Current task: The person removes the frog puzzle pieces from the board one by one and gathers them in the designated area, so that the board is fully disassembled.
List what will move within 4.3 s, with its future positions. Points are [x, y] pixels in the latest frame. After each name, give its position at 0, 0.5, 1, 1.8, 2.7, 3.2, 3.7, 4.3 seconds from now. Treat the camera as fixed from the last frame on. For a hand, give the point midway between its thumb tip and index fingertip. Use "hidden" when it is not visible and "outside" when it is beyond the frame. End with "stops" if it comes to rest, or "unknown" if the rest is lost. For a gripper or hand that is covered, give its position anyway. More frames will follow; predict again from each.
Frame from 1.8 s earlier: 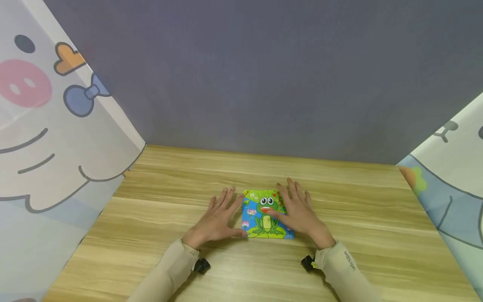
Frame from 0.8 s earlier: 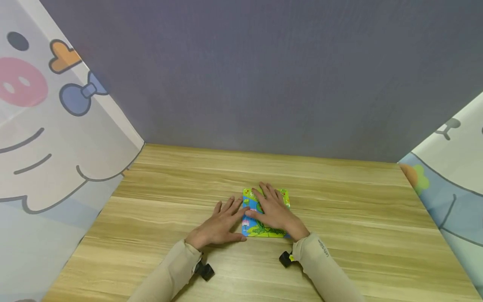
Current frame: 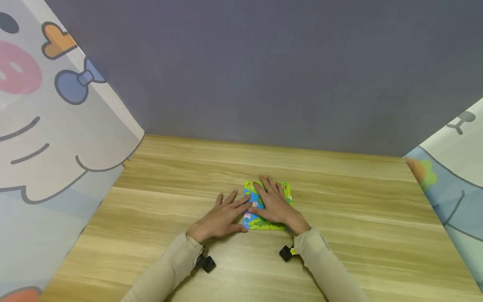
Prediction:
right hand: [249, 199] [253, 192] [252, 192] [251, 191] [250, 191] [250, 192] [250, 189] [253, 188]

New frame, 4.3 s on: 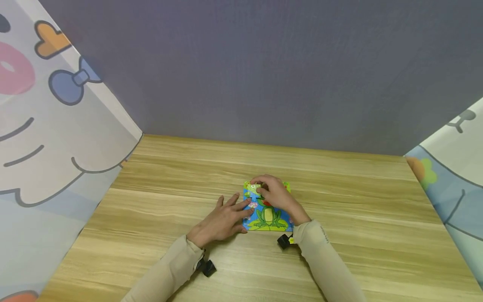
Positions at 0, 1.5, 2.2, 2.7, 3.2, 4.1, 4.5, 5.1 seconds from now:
green and blue puzzle piece with white flower: [254, 190] [288, 183] [316, 182] [324, 186] [324, 187] [318, 188] stops
right hand: [252, 189] [292, 179] [324, 178] [332, 183] [332, 184] [325, 186] [324, 185] [311, 181]

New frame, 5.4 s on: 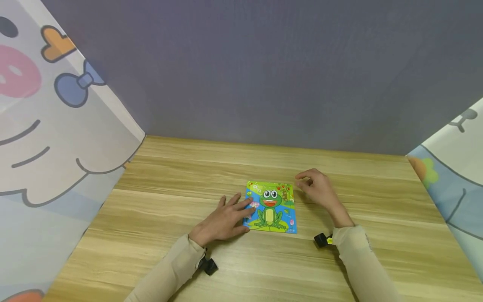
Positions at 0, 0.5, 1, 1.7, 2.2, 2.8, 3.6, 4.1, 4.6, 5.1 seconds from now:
right hand: [299, 183] [278, 187] [265, 191] [262, 192] [261, 194] [261, 193] [263, 191] [264, 191] [271, 189] [276, 185]

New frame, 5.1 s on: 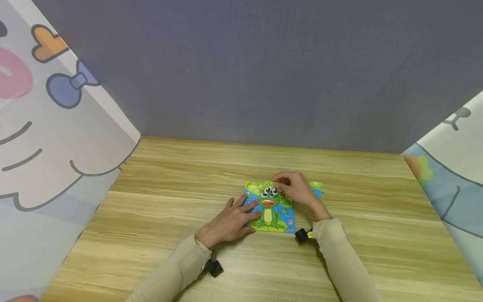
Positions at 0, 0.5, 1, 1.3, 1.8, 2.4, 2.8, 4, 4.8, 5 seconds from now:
puzzle piece with frog eyes: [270, 190] [284, 183] [300, 185] [307, 185] [322, 185] [334, 188] [337, 189] stops
right hand: [273, 185] [288, 177] [304, 178] [312, 178] [328, 179] [342, 182] [345, 183] [345, 183] [320, 183] [311, 184]

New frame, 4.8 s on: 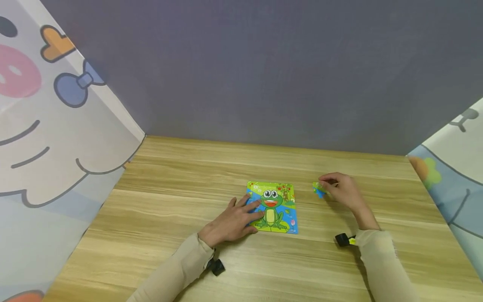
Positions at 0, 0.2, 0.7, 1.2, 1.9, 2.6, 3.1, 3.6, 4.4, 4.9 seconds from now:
left hand: [261, 227] [261, 227] [263, 228] [265, 229] [273, 230] stops
right hand: [323, 183] [314, 185] [290, 188] [279, 193] [278, 194] [276, 199] stops

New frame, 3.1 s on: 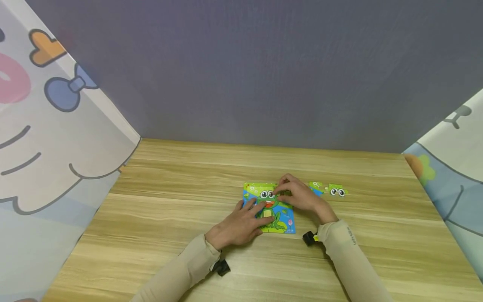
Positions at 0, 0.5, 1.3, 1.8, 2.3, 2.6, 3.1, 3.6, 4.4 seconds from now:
green puzzle piece with red flowers: [283, 193] [283, 193] [282, 194] [283, 193] [282, 192] [282, 192] [283, 193] [282, 193] [292, 187]
right hand: [275, 200] [274, 203] [273, 203] [273, 203] [274, 197] [277, 197] [281, 194] [283, 191] [297, 184]

